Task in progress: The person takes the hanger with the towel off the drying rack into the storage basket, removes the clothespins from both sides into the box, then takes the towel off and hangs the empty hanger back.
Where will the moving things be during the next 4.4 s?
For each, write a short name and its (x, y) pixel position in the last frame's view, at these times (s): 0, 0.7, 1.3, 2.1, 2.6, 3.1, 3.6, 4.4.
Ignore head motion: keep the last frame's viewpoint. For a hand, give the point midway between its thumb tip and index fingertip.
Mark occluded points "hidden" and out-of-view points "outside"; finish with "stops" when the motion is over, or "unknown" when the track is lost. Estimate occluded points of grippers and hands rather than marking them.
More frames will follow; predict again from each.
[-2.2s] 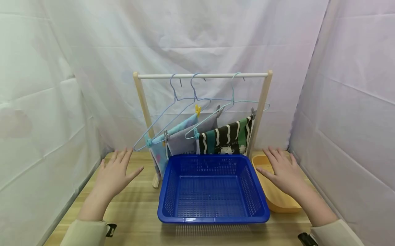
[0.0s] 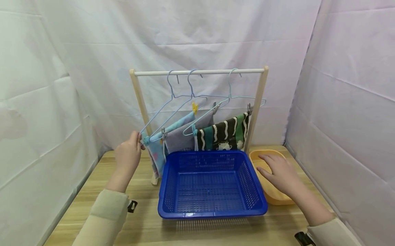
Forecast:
blue wire hanger: (173, 98) (168, 92) (160, 88) (146, 89) (133, 91) (121, 95) (113, 100) (93, 108)
light blue polka-dot towel: (162, 139) (161, 136) (159, 135) (152, 138) (146, 142) (137, 148) (130, 153) (121, 160)
yellow clothespin: (194, 108) (191, 105) (185, 100) (178, 98) (171, 100) (165, 104) (160, 108) (146, 113)
turquoise clothespin: (146, 140) (141, 136) (134, 135) (121, 141) (109, 147) (98, 152) (87, 156) (68, 166)
left hand: (138, 138) (132, 131) (124, 130) (108, 138) (99, 144) (85, 149) (75, 153) (54, 161)
right hand: (259, 163) (254, 163) (251, 164) (250, 165) (249, 166) stops

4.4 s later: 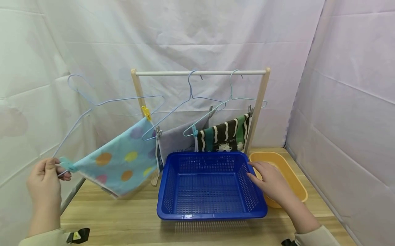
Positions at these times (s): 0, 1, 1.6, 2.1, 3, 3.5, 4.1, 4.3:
blue wire hanger: (93, 107) (67, 114) (76, 116) (98, 106) (151, 98) (170, 98) (189, 106) (194, 110)
light blue polka-dot towel: (120, 160) (105, 170) (109, 174) (125, 170) (161, 164) (177, 163) (191, 169) (195, 172)
yellow clothespin: (146, 113) (130, 122) (138, 128) (161, 125) (204, 123) (222, 126) (237, 135) (240, 139)
turquoise clothespin: (67, 165) (37, 179) (39, 179) (57, 168) (105, 151) (123, 150) (143, 154) (148, 156)
left hand: (53, 159) (19, 172) (24, 170) (45, 157) (96, 142) (115, 140) (136, 144) (141, 146)
right hand: (249, 170) (244, 172) (243, 173) (239, 167) (234, 160) (237, 157) (243, 159) (246, 161)

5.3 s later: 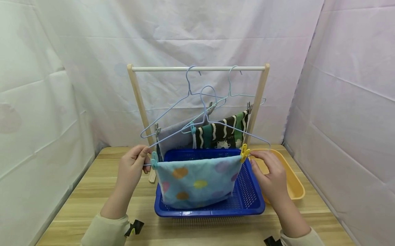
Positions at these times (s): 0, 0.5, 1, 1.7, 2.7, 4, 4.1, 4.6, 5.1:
yellow clothespin: (244, 153) (248, 157) (249, 159) (244, 164) (246, 164) (257, 163) (259, 163) (265, 164) (269, 166)
right hand: (253, 159) (252, 158) (251, 159) (248, 168) (253, 170) (267, 169) (269, 169) (272, 168) (274, 172)

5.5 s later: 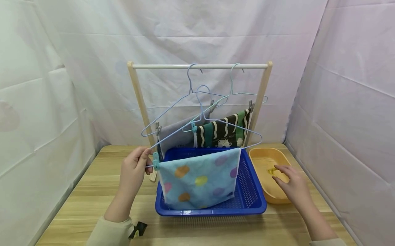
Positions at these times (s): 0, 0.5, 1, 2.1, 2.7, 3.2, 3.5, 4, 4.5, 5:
blue wire hanger: (203, 118) (203, 119) (202, 119) (208, 119) (208, 120) (207, 120) (207, 120) (209, 121) (215, 122) (222, 124)
light blue polka-dot towel: (199, 180) (199, 180) (199, 180) (203, 179) (202, 179) (203, 179) (203, 179) (205, 180) (202, 183) (229, 173)
yellow clothespin: (273, 172) (271, 181) (270, 185) (268, 188) hidden hidden hidden hidden (269, 189) (269, 189)
turquoise clothespin: (156, 162) (155, 163) (154, 163) (161, 167) (161, 171) (161, 171) (161, 172) (164, 171) (169, 172) (174, 173)
left hand: (150, 153) (149, 154) (148, 153) (154, 159) (153, 163) (154, 164) (154, 164) (156, 164) (161, 164) (167, 165)
right hand: (276, 174) (274, 182) (273, 186) (269, 187) (270, 187) (267, 169) (253, 167) (225, 168) (199, 171) (186, 174)

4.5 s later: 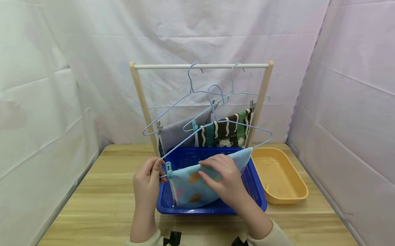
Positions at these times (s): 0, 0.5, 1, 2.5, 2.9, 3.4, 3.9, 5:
blue wire hanger: (215, 121) (222, 124) (226, 125) (228, 127) (228, 127) (228, 126) (221, 123) (204, 119)
light blue polka-dot towel: (201, 182) (228, 172) (230, 174) (231, 176) (232, 177) (231, 176) (206, 188) (202, 178)
turquoise clothespin: (169, 171) (174, 171) (177, 172) (181, 176) (182, 176) (183, 176) (193, 172) (234, 163)
left hand: (161, 163) (167, 164) (171, 165) (172, 166) (172, 166) (172, 165) (167, 163) (153, 163)
right hand: (199, 170) (185, 172) (178, 171) (179, 178) (180, 179) (184, 177) (194, 175) (236, 166)

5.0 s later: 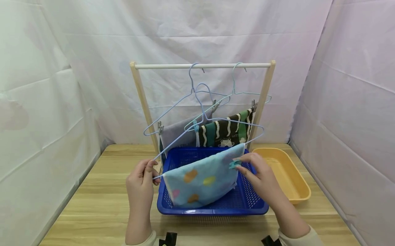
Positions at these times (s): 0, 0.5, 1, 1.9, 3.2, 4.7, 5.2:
blue wire hanger: (205, 119) (203, 119) (203, 119) (200, 119) (210, 120) (204, 118) (214, 119)
turquoise clothespin: (235, 164) (250, 163) (261, 164) (273, 169) (275, 189) hidden (275, 185)
right hand: (238, 167) (254, 164) (264, 165) (275, 169) (280, 183) (245, 167) (233, 168)

